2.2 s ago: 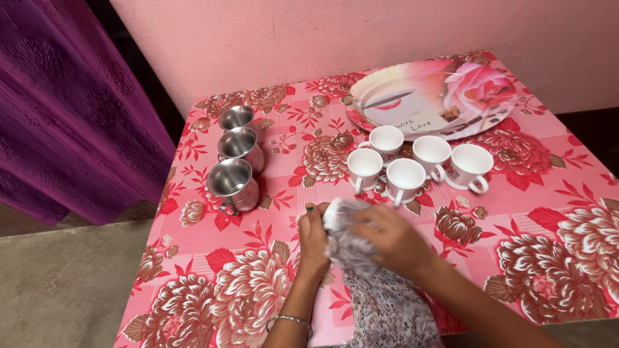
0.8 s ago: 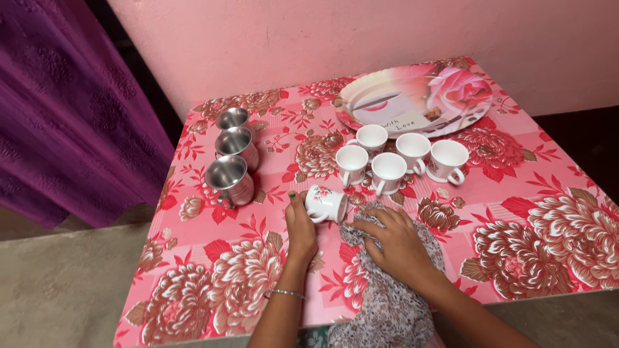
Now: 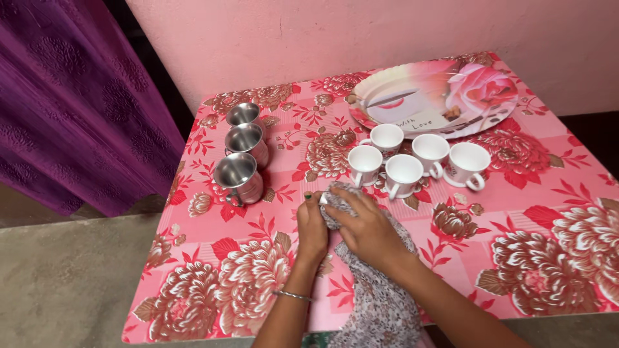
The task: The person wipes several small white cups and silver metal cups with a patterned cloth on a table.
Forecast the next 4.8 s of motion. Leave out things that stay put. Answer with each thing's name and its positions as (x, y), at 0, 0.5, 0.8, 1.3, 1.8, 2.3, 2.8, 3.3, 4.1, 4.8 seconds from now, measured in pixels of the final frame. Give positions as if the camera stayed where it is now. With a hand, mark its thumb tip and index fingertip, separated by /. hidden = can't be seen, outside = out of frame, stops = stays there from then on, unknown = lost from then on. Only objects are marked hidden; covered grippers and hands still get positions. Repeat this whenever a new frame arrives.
white cup with floral print: (326, 203) (326, 210) (326, 214) (322, 219) (320, 206) (333, 191) (330, 199) hidden hidden (347, 213)
gray patterned cloth: (377, 282) (365, 291) (366, 285) (365, 281) (364, 266) (370, 257) (369, 260) (365, 264) (373, 261) (370, 260)
left hand: (306, 192)/(330, 195) (301, 194)/(326, 209) (301, 194)/(324, 210) (299, 191)/(319, 209) (295, 192)/(327, 198) (298, 185)/(326, 181) (299, 178)/(324, 187) (307, 183)/(329, 199) (313, 172)/(337, 188) (307, 171)/(323, 195)
right hand: (345, 222)/(329, 203) (330, 223)/(328, 195) (329, 204)/(324, 185) (330, 223)/(318, 199) (329, 194)/(326, 183) (347, 174)/(338, 178) (334, 189)/(334, 160) (333, 203)/(329, 166) (338, 205)/(337, 162) (347, 198)/(339, 160)

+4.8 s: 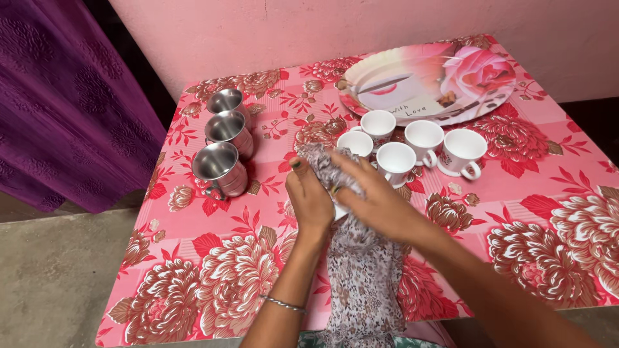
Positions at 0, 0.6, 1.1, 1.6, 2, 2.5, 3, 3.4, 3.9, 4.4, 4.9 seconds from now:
white cup with floral print: (339, 206) (342, 196) (345, 187) (332, 185) (322, 183) (344, 186) (327, 152) (332, 163) (327, 175) (343, 195) (322, 186)
gray patterned cloth: (363, 255) (363, 258) (370, 244) (363, 267) (364, 237) (370, 239) (369, 269) (379, 249) (366, 249) (374, 243) (362, 251)
left hand: (295, 161)/(314, 186) (302, 162)/(318, 185) (305, 159)/(329, 187) (282, 158)/(308, 184) (270, 159)/(311, 187) (320, 153)/(340, 174) (280, 150)/(328, 143) (300, 148)/(331, 160) (301, 157)/(320, 186) (317, 164)/(325, 198) (295, 171)/(322, 192)
right hand: (338, 190)/(330, 149) (339, 198)/(336, 150) (361, 157)/(353, 144) (337, 217)/(331, 169) (348, 161)/(335, 150) (351, 153)/(347, 135) (331, 198)/(318, 169) (382, 184)/(371, 157) (348, 169)/(351, 142) (353, 150)/(354, 142) (345, 174)/(348, 169)

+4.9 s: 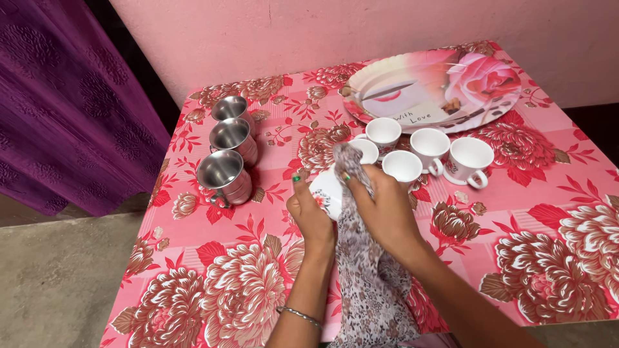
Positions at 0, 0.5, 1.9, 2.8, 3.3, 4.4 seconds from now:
white cup with floral print: (327, 193) (352, 209) (359, 203) (350, 203) (344, 204) (361, 203)
gray patterned cloth: (368, 259) (388, 260) stops
left hand: (300, 178)/(327, 199) (331, 180)/(343, 211) (329, 186)/(342, 202) (318, 176)/(351, 207) (299, 180)/(347, 203) (334, 160)/(366, 193)
right hand: (350, 182)/(354, 177) (366, 176)/(369, 175) (373, 176)/(361, 177) (363, 187)/(364, 181) (365, 173)/(349, 183) (379, 174)/(364, 180)

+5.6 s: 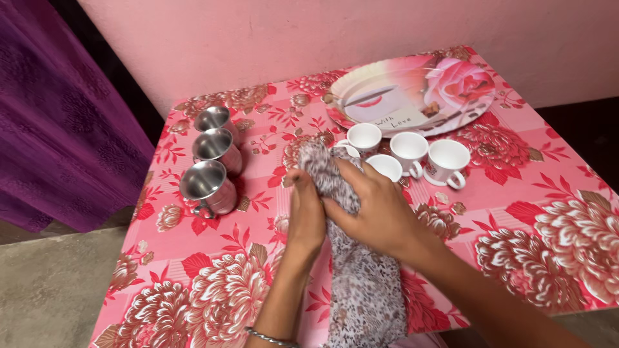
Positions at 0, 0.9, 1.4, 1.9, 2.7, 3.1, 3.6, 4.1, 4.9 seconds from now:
white cup with floral print: hidden hidden hidden hidden (325, 194) (341, 195) (319, 187) (320, 192) (321, 201)
left hand: (301, 171)/(328, 164) (303, 176)/(312, 207) (310, 181)/(323, 211) (287, 173)/(320, 181) (300, 182)/(326, 182) (313, 179)/(340, 188) (288, 190)/(328, 173) (305, 184)/(343, 189) (300, 201)/(329, 209)
right hand: (331, 202)/(338, 159) (335, 224)/(331, 157) (341, 227)/(327, 162) (328, 228)/(320, 179) (344, 193)/(341, 165) (362, 185)/(350, 157) (338, 219)/(323, 186) (341, 201)/(348, 170) (343, 220)/(357, 179)

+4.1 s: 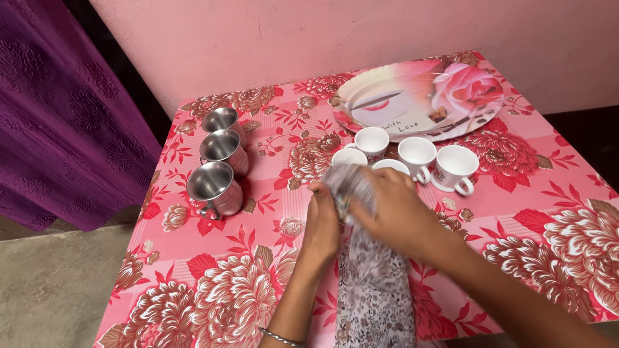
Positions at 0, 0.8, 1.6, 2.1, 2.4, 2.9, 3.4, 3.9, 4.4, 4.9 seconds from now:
white cup with floral print: (329, 193) (331, 202) (327, 218) (329, 217) (330, 217) (325, 208) (320, 201) (317, 195) (315, 199) (313, 204)
gray patterned cloth: (373, 265) (371, 259) (374, 263) (364, 286) (374, 260) (368, 286) (361, 279) (360, 291) (363, 272) (368, 286)
left hand: (315, 184)/(352, 190) (310, 202)/(337, 210) (293, 203)/(332, 187) (299, 196)/(326, 200) (305, 202)/(333, 202) (301, 196)/(331, 209) (302, 189)/(332, 200) (274, 191)/(303, 183) (298, 188)/(320, 177) (272, 204)/(302, 189)
right hand: (351, 203)/(358, 172) (353, 222)/(368, 180) (341, 238)/(344, 188) (344, 238)/(338, 188) (340, 242)/(327, 180) (346, 238)/(344, 186) (341, 253)/(343, 186) (352, 279)/(349, 259) (352, 220)/(334, 179) (345, 245)/(350, 233)

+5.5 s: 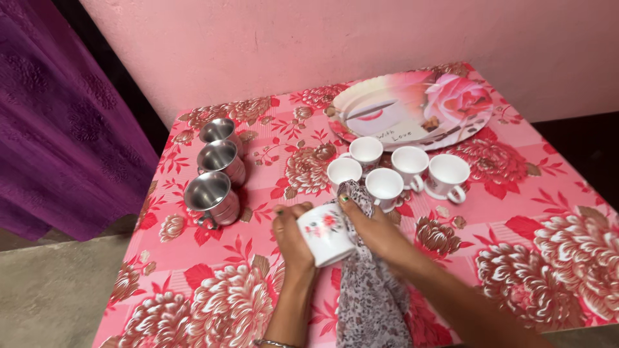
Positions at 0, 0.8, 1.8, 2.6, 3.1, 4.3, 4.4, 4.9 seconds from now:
white cup with floral print: (326, 234) (338, 219) (329, 208) (325, 214) (333, 216) (329, 212) (332, 212) (340, 222)
gray patterned cloth: (368, 278) (365, 275) (375, 251) (368, 284) (371, 293) (363, 287) (364, 286) (370, 303)
left hand: (286, 204)/(308, 231) (289, 202)/(321, 202) (346, 224)/(322, 188) (338, 228)/(321, 190) (336, 234)/(331, 194) (326, 225)/(321, 194) (331, 228)/(324, 196) (336, 229)/(336, 202)
right hand: (347, 203)/(348, 199) (357, 196)/(350, 194) (387, 172)/(396, 154) (343, 230)/(331, 214) (342, 252)/(332, 218) (343, 234)/(331, 210) (347, 237)/(330, 215) (343, 249)/(331, 224)

